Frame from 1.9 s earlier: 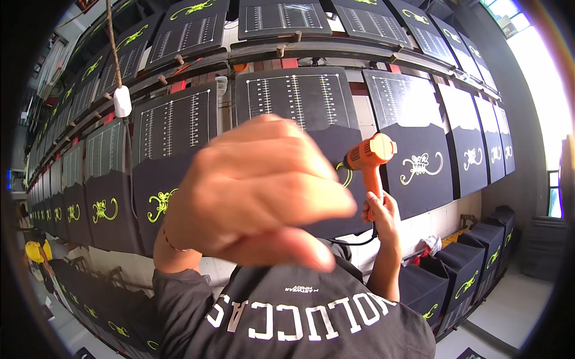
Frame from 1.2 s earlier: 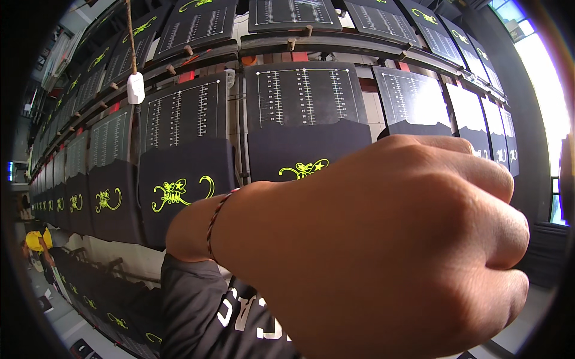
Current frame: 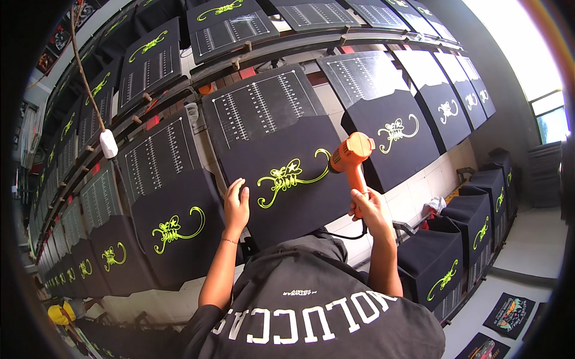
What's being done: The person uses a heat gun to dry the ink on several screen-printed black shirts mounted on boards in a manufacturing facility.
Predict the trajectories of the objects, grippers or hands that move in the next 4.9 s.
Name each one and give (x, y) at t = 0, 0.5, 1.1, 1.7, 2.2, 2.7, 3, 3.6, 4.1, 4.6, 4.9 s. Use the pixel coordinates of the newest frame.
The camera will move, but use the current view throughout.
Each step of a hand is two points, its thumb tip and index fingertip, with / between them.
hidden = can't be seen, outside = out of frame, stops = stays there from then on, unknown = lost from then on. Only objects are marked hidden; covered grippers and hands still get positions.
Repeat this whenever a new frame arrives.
orange heat gun: (353, 157) (350, 160) (347, 137) (346, 139) (347, 161) (342, 165) (335, 168) (326, 169) (314, 166) (309, 163) (307, 157)
left hand: (247, 187)/(244, 181) (252, 169)/(246, 157) stops
right hand: (353, 189)/(354, 198) (354, 192)/(355, 199) (351, 168)/(352, 177) (352, 169)/(353, 177) (355, 192)/(356, 200) (347, 199)/(350, 208) (345, 202)/(347, 207) (335, 203)/(337, 210) (326, 203)/(328, 208) (320, 201)/(322, 205) (317, 193)/(321, 197)

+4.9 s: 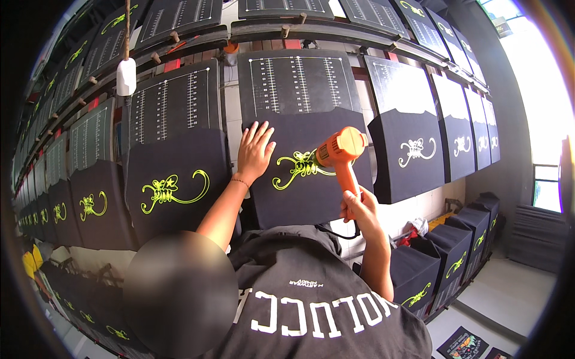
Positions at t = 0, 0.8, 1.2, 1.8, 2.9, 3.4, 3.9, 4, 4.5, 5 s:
orange heat gun: (343, 152) (344, 141) (343, 141) (350, 140) (346, 150) (345, 166) (333, 167) (329, 168) (331, 157) (331, 146)
left hand: (274, 142)/(271, 129) (266, 179)/(257, 159) (270, 175)/(260, 152) (266, 143)/(256, 123) (247, 131)/(239, 132) stops
right hand: (345, 191)/(344, 194) (346, 180)/(346, 185) (344, 177)/(343, 185) (345, 177)/(344, 183) (341, 188)/(340, 195) (344, 204)/(343, 209) (333, 208)/(333, 213) (332, 209)/(332, 213) (335, 196)/(334, 201) (334, 184)/(334, 189)

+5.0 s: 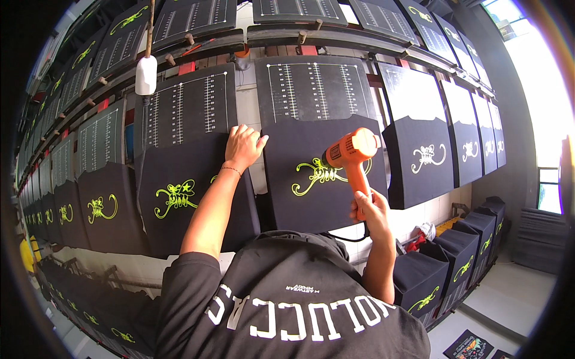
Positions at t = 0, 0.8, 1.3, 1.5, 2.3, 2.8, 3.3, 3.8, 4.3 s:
orange heat gun: (352, 153) (341, 149) (355, 156) (351, 162) (360, 175) (348, 176) (346, 165) (333, 158) (319, 157)
left hand: (266, 136)/(256, 140) (266, 136)/(257, 140) (266, 137)/(256, 140) (266, 136)/(256, 140) (275, 176)/(268, 155) (282, 223)/(272, 190) (281, 233)/(274, 192) stops
right hand: (356, 191)/(354, 196) (342, 191)/(342, 192) (353, 195)/(352, 200) (355, 200)/(353, 206) (361, 211)/(358, 216) (346, 214)/(345, 219) (341, 203)/(340, 210) (333, 196)/(333, 205) (320, 197)/(322, 204)

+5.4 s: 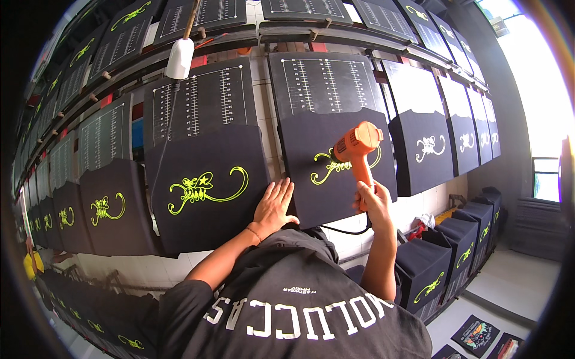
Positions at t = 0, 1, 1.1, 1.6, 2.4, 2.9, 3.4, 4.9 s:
orange heat gun: (358, 147) (382, 162) (380, 164) (366, 163) (354, 161) (360, 165) (351, 175) (339, 168)
right hand: (358, 182)/(357, 187) (377, 194)/(374, 201) (378, 195)/(374, 202) (362, 199)/(361, 206) (354, 198)/(352, 204) (356, 202)/(354, 208) (354, 212)/(352, 217) (341, 209)/(340, 211)

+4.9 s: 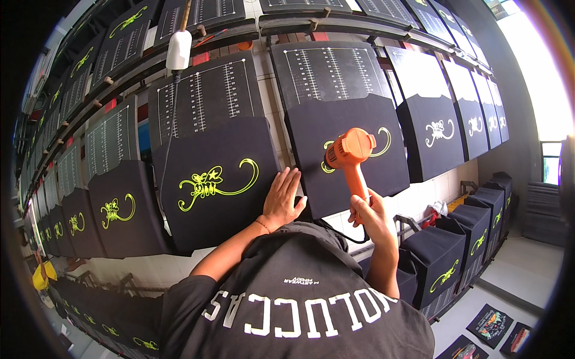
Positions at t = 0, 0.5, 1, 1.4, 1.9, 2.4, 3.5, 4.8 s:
orange heat gun: (349, 153) (347, 157) (360, 165) (350, 156) (351, 139) (355, 136) (389, 134) (388, 139)
left hand: (304, 197)/(298, 173) (304, 197)/(298, 172) (304, 197)/(298, 172) (303, 197)/(298, 173) (303, 197)/(297, 173) (302, 198)/(298, 173) (152, 171)/(148, 162) (159, 213)/(154, 210)
right hand: (353, 195)/(352, 198) (355, 198)/(352, 199) (359, 206)/(358, 208) (356, 195)/(354, 200) (352, 178)/(350, 180) (354, 174)/(352, 176) (387, 166)/(384, 173) (383, 171)/(381, 179)

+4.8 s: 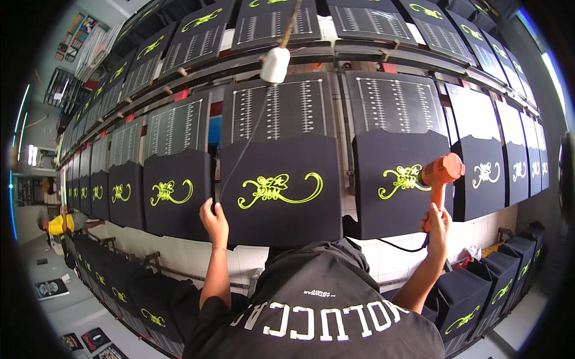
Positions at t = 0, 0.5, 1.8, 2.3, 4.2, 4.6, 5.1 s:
orange heat gun: (441, 175) (327, 170) (312, 172) (321, 167) (327, 195) (321, 198) (309, 200)
white hanging socket with black power cord: (275, 66) (230, 113) (146, 130) (137, 113) stops
left hand: (217, 204)/(211, 200) (192, 232)/(195, 235) (147, 204)/(144, 204) (171, 195)/(162, 188) (234, 190)/(247, 193) stops
right hand: (433, 203)/(429, 210) (326, 209)/(327, 215) (308, 210)/(312, 217) (315, 204)/(318, 211) (323, 231)/(325, 235) (316, 237)/(318, 238) (305, 239)/(309, 243)

